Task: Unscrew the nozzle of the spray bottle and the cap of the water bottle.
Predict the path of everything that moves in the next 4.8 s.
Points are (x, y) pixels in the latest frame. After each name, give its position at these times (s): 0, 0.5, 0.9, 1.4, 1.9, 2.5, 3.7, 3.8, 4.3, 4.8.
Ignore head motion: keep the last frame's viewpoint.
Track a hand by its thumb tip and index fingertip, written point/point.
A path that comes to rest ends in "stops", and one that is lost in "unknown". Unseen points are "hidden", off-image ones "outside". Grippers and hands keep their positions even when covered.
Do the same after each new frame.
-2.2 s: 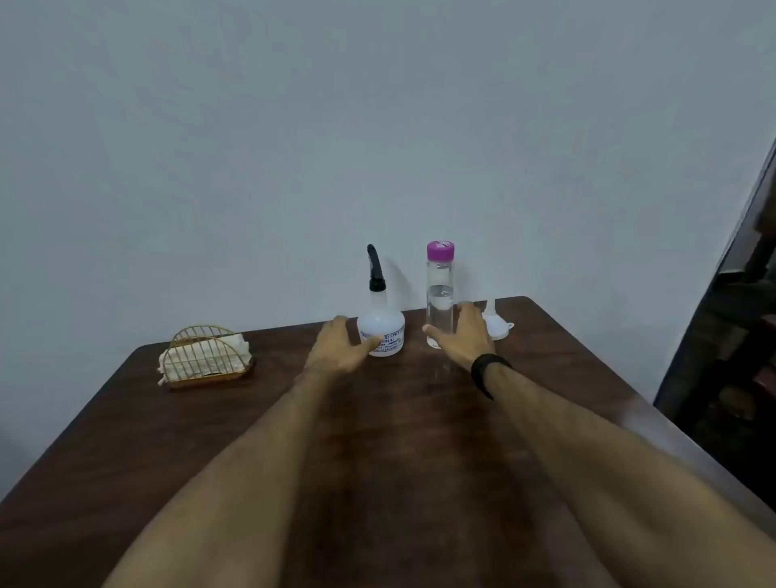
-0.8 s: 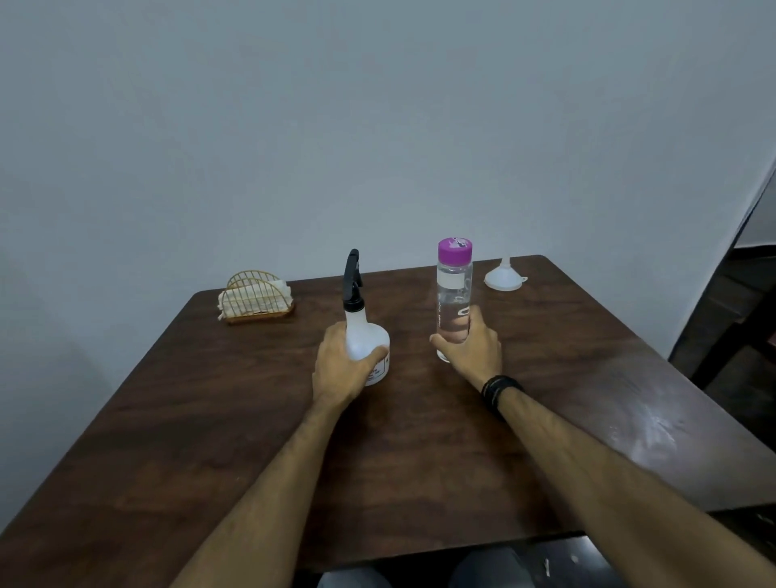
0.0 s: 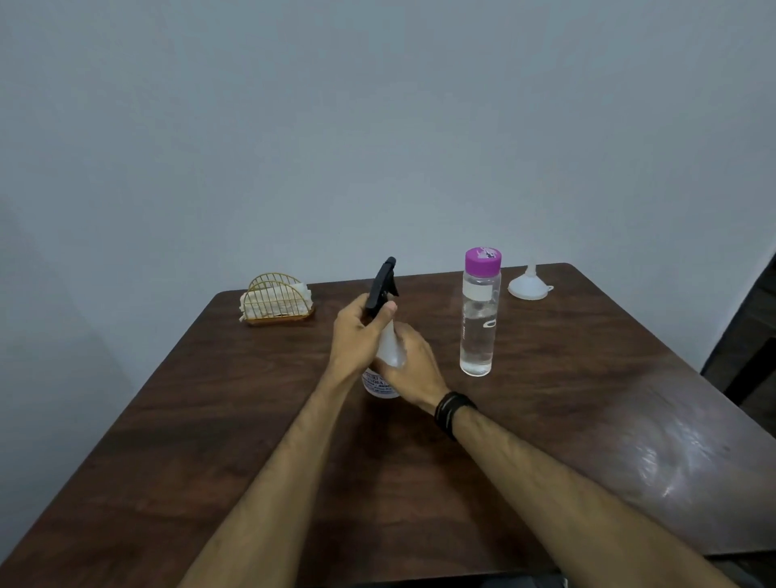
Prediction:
black spray nozzle with tube: (382, 286) (374, 290) (376, 287) (383, 277) (276, 146) (324, 350) stops
left hand: (392, 305)/(394, 303) (409, 303)/(377, 307) (395, 305)/(381, 299) (398, 302)/(391, 290) (307, 166)/(309, 173) (341, 349)/(323, 360) (494, 256)/(487, 234) (494, 258)/(490, 235) (517, 258)/(475, 230) (526, 265)/(480, 228)
right hand: (364, 355)/(378, 329) (371, 355)/(389, 332) (376, 354)/(395, 331) (377, 352)/(396, 334) (370, 350)/(395, 335) (370, 352)/(393, 334) (456, 317)/(480, 293) (455, 318)/(480, 294) (459, 316)/(485, 290) (457, 316)/(487, 288)

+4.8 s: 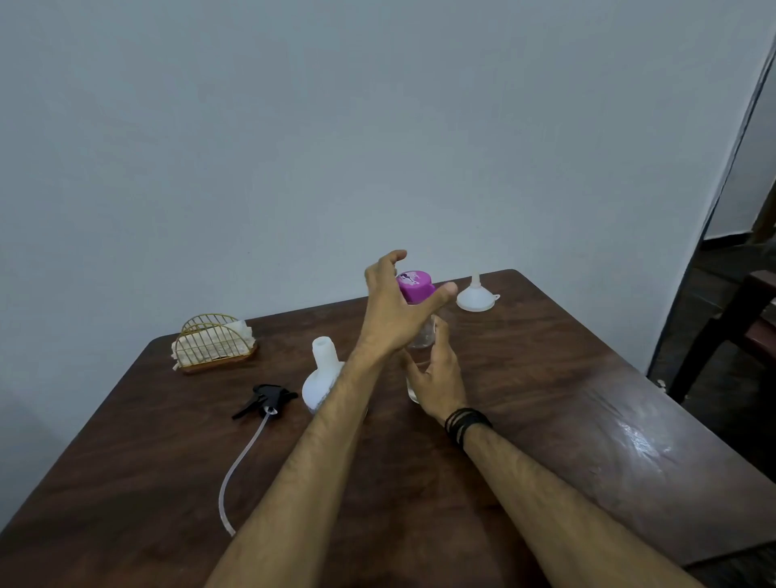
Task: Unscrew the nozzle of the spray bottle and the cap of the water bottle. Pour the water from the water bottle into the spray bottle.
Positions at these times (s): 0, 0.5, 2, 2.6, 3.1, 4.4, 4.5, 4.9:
white spray bottle body: (326, 386) (326, 386) (326, 386) (326, 386) (336, 392) (359, 394) stops
clear water bottle: (421, 344) (420, 343) (419, 336) (416, 339) (417, 339) (413, 323) (420, 330) (416, 332)
purple bottle cap: (415, 286) (412, 284) (304, 268) (283, 428) stops
left hand: (451, 286)/(405, 251) (444, 282)/(400, 251) (333, 252)/(307, 256) (311, 427)/(274, 408) (361, 366)/(335, 362) (379, 373)/(357, 363) stops
right hand: (393, 344)/(422, 310) (393, 344)/(422, 313) (396, 348)/(421, 315) (394, 349)/(423, 316) (394, 350)/(421, 317) (409, 341)/(413, 309) (405, 342)/(417, 306) (412, 318)/(422, 304)

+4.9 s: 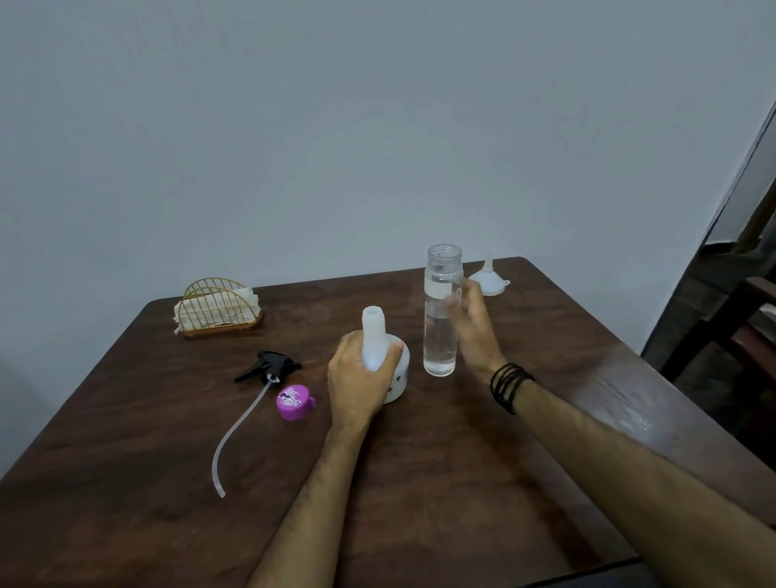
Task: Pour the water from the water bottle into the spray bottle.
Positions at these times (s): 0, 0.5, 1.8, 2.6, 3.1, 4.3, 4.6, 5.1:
clear water bottle: (441, 310) (441, 310) (441, 310) (441, 310) (441, 310) (441, 310) (439, 311) (452, 266)
white plastic funnel: (489, 281) (486, 279) (506, 349) (386, 270) (373, 269) (373, 286) stops
left hand: (398, 344)/(378, 335) (399, 337)/(380, 328) (396, 342)/(376, 337) (397, 344)/(379, 344) (396, 345)/(378, 342) (389, 337)/(362, 322) (398, 308)/(380, 305) (380, 307)/(382, 311)
right hand: (439, 294)/(445, 282) (459, 281)/(506, 269) (513, 329)/(522, 344) (374, 305)/(415, 262) (360, 296)/(384, 271) (430, 300)/(476, 281) (410, 314)/(438, 283) (431, 283)/(444, 232)

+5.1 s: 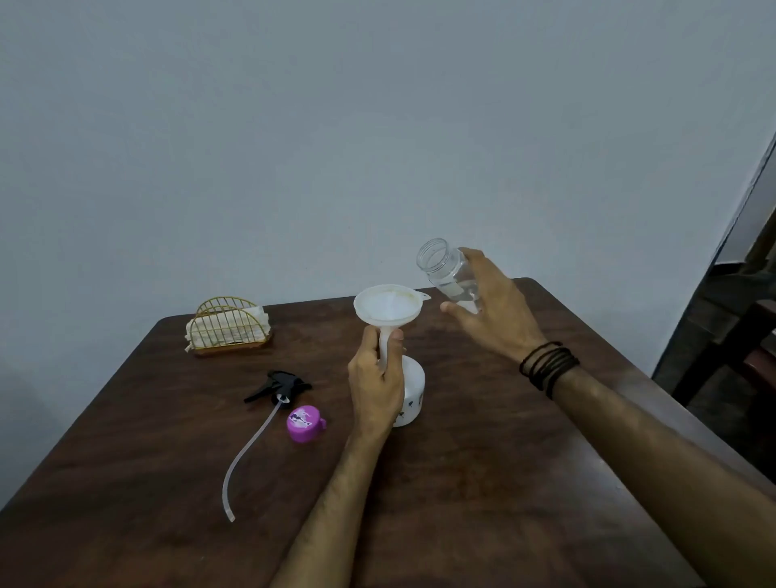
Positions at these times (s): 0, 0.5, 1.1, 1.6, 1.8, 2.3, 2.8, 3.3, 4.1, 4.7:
clear water bottle: (464, 290) (474, 272) (471, 266) (475, 260) (477, 259) (477, 258) (479, 256) (479, 252) (478, 247) (477, 244)
right hand: (443, 306)/(455, 255) (473, 291)/(447, 251) (480, 287)/(440, 251) (483, 280)/(444, 245) (483, 280)/(445, 244) (483, 277)/(445, 241) (484, 273)/(445, 240) (486, 270)/(445, 238) (483, 263)/(445, 235) (481, 262)/(442, 234)

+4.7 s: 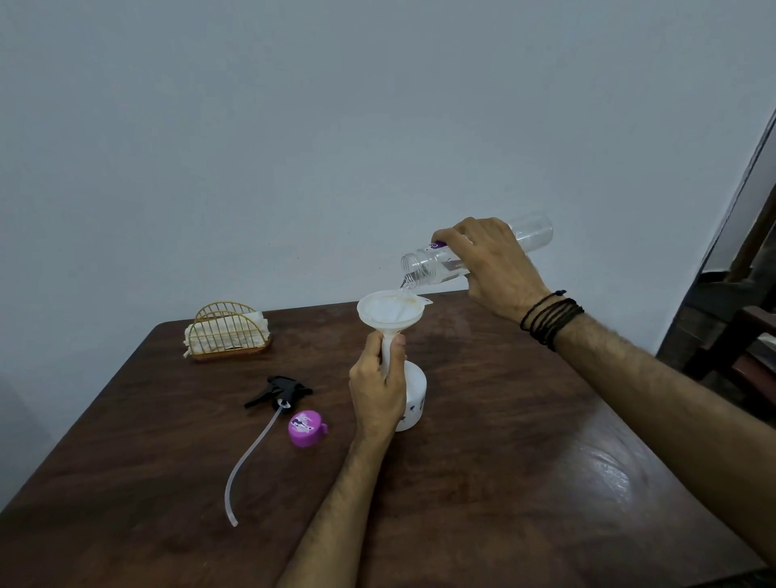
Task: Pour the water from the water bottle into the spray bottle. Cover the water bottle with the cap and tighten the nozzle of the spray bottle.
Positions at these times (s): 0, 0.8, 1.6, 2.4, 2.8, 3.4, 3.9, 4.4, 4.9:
clear water bottle: (478, 250) (477, 246) (471, 238) (459, 225) (459, 275) (475, 352) stops
left hand: (395, 336)/(396, 339) (395, 336)/(397, 338) (395, 336)/(398, 338) (395, 335)/(398, 340) (395, 335)/(397, 344) (397, 338)/(403, 344) (353, 393)/(327, 376) (367, 398)/(345, 363) (407, 370)/(359, 323)
right hand: (481, 267)/(443, 240) (481, 262)/(441, 237) (482, 254)/(435, 235) (473, 237)/(419, 229) (447, 301)/(444, 257) (448, 368)/(464, 321) (460, 337)/(512, 308) (391, 333)/(389, 302) (408, 316)/(411, 314)

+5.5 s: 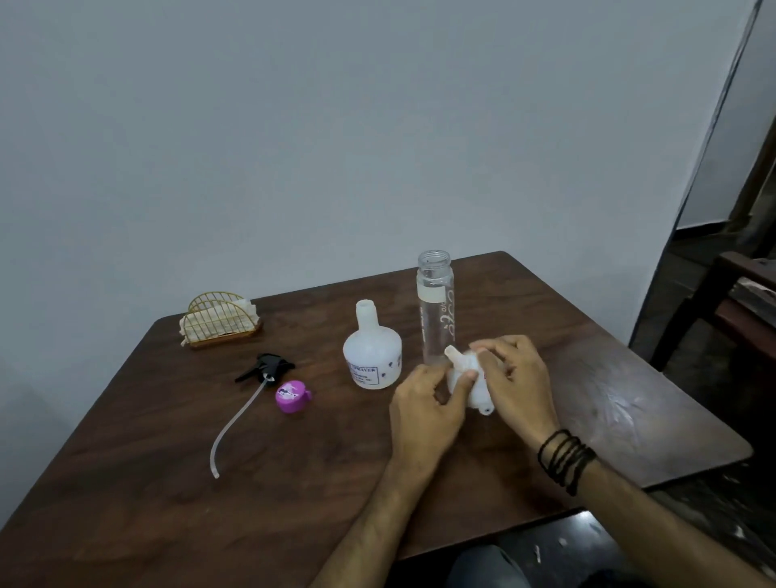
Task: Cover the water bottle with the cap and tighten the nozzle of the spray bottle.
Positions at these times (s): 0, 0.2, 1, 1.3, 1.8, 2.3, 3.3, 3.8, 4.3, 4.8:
purple bottle cap: (291, 396) (291, 396) (298, 392) (309, 374) (397, 264) (433, 258) (429, 266) (436, 262) stops
white plastic funnel: (472, 377) (504, 383) (507, 376) stops
left hand: (468, 369)/(455, 383) (499, 368)/(493, 374) (314, 394)/(290, 369) (320, 377)/(302, 349) (409, 268)/(396, 243) (446, 267)/(434, 247) (465, 265)/(435, 225) (459, 261)/(422, 251) (443, 277)/(442, 239) (452, 272)/(428, 225)
right hand: (481, 354)/(470, 348) (512, 361)/(502, 358) (366, 401)/(364, 369) (391, 365)/(403, 337) (409, 316)/(447, 273) (414, 314)/(449, 276) (412, 315)/(447, 277) (417, 311)/(455, 276) (415, 315)/(453, 278) (419, 314)/(459, 273)

